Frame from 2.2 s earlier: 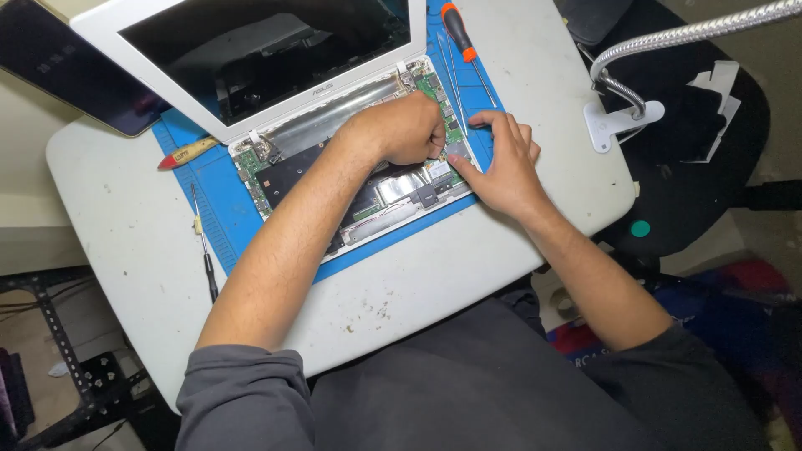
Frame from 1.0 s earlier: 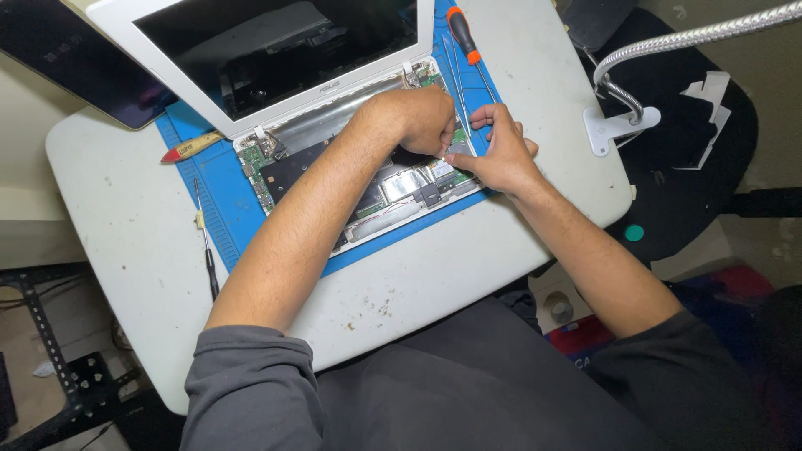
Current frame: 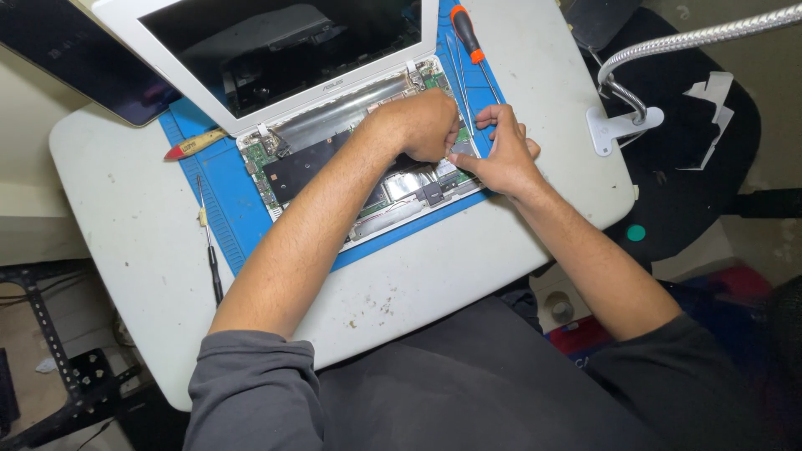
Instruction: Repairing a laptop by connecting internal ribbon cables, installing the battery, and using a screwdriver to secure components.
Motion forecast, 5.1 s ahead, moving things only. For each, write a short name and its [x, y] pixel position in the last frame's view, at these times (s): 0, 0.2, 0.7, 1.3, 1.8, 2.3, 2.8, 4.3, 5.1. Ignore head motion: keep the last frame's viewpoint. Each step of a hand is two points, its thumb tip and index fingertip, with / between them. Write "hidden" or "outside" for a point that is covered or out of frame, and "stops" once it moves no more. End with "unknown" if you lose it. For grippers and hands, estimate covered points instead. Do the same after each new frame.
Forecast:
left hand: [440, 152]/[443, 156] [443, 149]/[445, 154] [442, 153]/[445, 154] [443, 151]/[445, 155] [442, 148]/[443, 152] [442, 151]/[446, 154] [440, 153]/[445, 155] [445, 153]/[449, 153] [433, 139]/[439, 136]
right hand: [455, 162]/[481, 120] [456, 163]/[480, 121] [454, 161]/[479, 122] [454, 163]/[479, 120] [454, 163]/[480, 122] [454, 161]/[480, 122] [456, 161]/[481, 122] [455, 166]/[482, 127] [457, 175]/[469, 144]

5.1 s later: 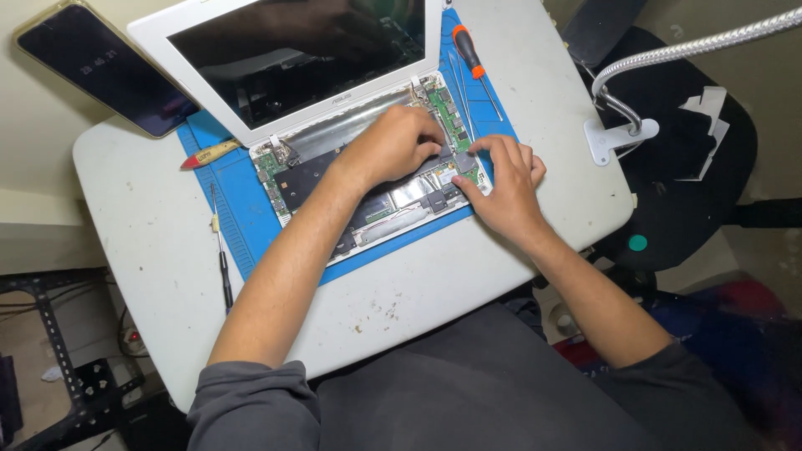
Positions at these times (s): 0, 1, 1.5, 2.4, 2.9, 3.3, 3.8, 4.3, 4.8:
left hand: [436, 148]/[442, 145] [421, 168]/[439, 162] [422, 167]/[440, 162] [388, 178]/[400, 168] [279, 244]/[257, 218] [297, 228]/[259, 206] [286, 229]/[257, 213] [295, 166]/[287, 157] [276, 163]/[280, 160]
right hand: [459, 183]/[470, 152] [459, 179]/[455, 159] [452, 182]/[453, 156] [444, 166]/[449, 137] [433, 160]/[450, 106] [421, 159]/[442, 112] [416, 160]/[445, 134] [415, 159]/[438, 134] [415, 157]/[437, 135]

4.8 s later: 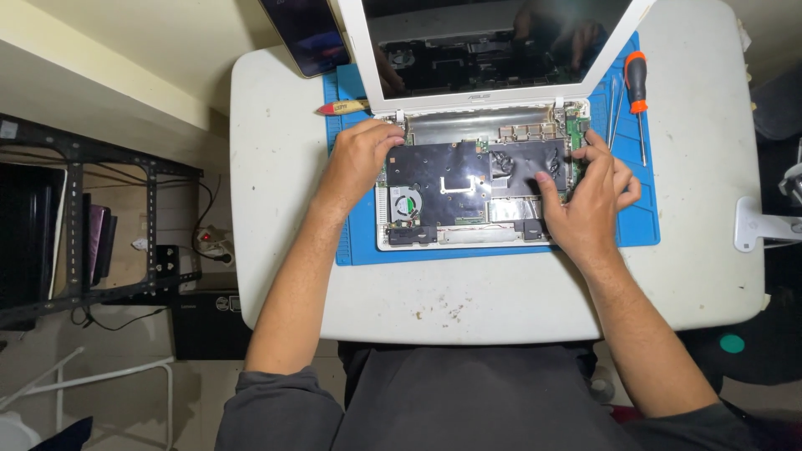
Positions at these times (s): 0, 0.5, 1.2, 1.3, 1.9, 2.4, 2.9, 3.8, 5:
left hand: [401, 135]/[406, 133] [403, 139]/[404, 139] [406, 143]/[403, 142] [406, 143]/[404, 141] [395, 143]/[403, 133] [380, 155]/[386, 150] [384, 152]/[390, 160] [378, 153]/[394, 162] [379, 165]/[394, 156]
right hand: [540, 173]/[574, 160] [541, 173]/[575, 161] [539, 176]/[574, 161] [539, 176]/[574, 161] [486, 195]/[498, 162] [410, 183]/[410, 149] [397, 178]/[408, 154] [399, 180]/[411, 156] [401, 174]/[404, 145]

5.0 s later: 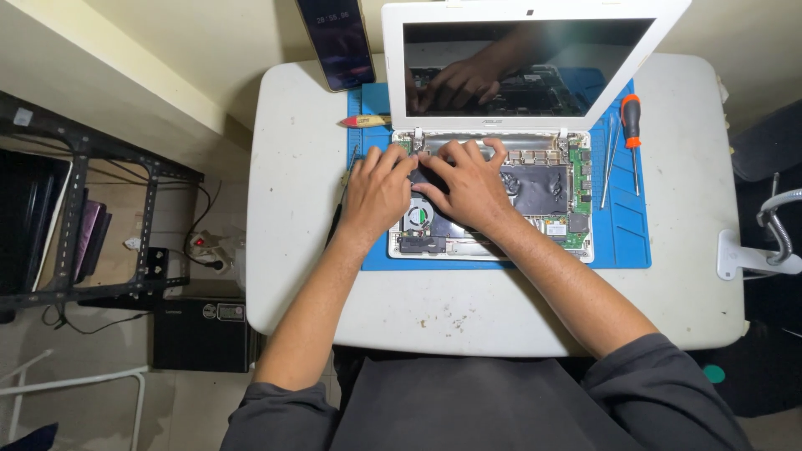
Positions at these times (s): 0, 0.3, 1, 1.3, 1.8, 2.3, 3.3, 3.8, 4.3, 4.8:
white ASUS laptop: [493, 127] [493, 127] [523, 145] [507, 173] [511, 168] [511, 169] [507, 172] [516, 175] [516, 175] [514, 169]
black laptop battery: hidden hidden [558, 89] [558, 89] [558, 89] [558, 89] [563, 73] [454, 328] [484, 288] [488, 225]
left hand: [400, 177]/[414, 170] [405, 156]/[415, 155] [466, 154]/[444, 136] [458, 221]/[440, 206] [455, 218]/[442, 202] [449, 222]/[442, 205] [446, 219]/[442, 201] [443, 308]/[418, 247] [501, 256]/[499, 261] [505, 190]/[503, 190]
right hand: [419, 186]/[424, 160] [420, 183]/[427, 163] [428, 181]/[434, 173] [429, 219]/[438, 189] [470, 316]/[474, 246] [699, 101]/[665, 77] [621, 80]/[609, 75] [562, 304]/[514, 269] [490, 263]/[489, 236] [461, 264]/[479, 236]

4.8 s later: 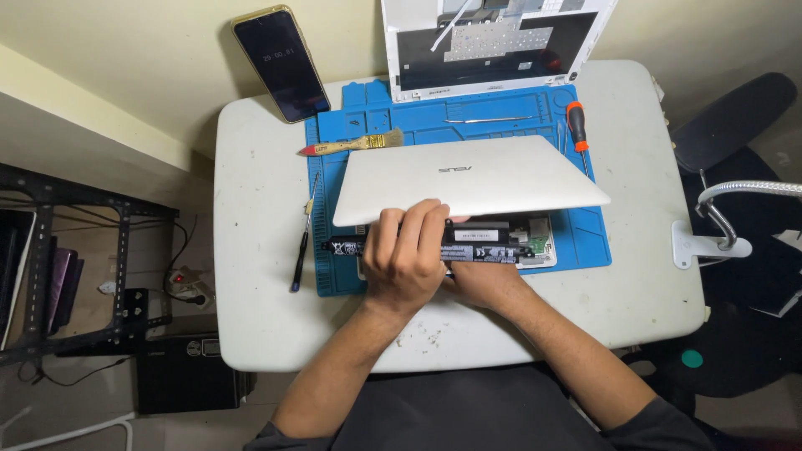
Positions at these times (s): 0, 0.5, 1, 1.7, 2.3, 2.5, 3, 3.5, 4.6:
white ASUS laptop: [459, 185] [457, 146] [447, 141] stops
black laptop battery: [432, 246] [417, 46] [428, 86] [389, 226] [402, 222] [398, 231] [398, 228] [426, 229] [444, 155]
left hand: [445, 209]/[446, 209] [422, 44]/[420, 12] [438, 83]/[412, 70] [345, 191]/[408, 184] [406, 216]/[397, 205] [365, 192]/[372, 205] [351, 210]/[341, 166] [358, 227]/[356, 215] [373, 155]/[373, 147]
right hand: [430, 278]/[446, 248] [420, 282]/[423, 219] [421, 282]/[423, 218] [420, 272]/[431, 212] [439, 261]/[418, 281] [434, 273]/[416, 283] [452, 260]/[448, 231] [488, 238]/[498, 209] [520, 151]/[520, 140]

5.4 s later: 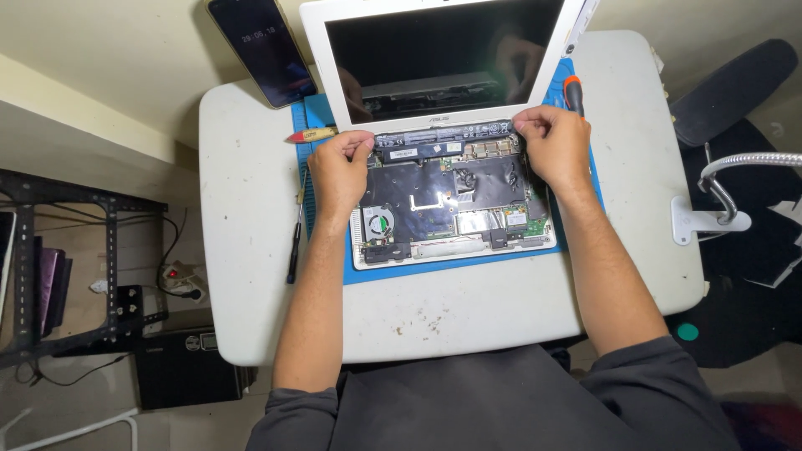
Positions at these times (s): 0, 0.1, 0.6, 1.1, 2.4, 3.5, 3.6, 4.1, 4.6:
left hand: [371, 141]/[371, 133] [368, 138]/[370, 131] [369, 144]/[356, 135] [366, 144]/[352, 135] [371, 160]/[360, 156] [370, 162]/[361, 164] [370, 164]/[360, 164] [369, 163]/[362, 165] [370, 161]/[366, 159]
right hand: [521, 128]/[517, 120] [526, 123]/[521, 115] [519, 128]/[526, 117] [517, 129]/[537, 116] [405, 167]/[398, 131] [407, 167]/[401, 151] [408, 166]/[401, 151] [410, 166]/[402, 153] [416, 167]/[401, 149]

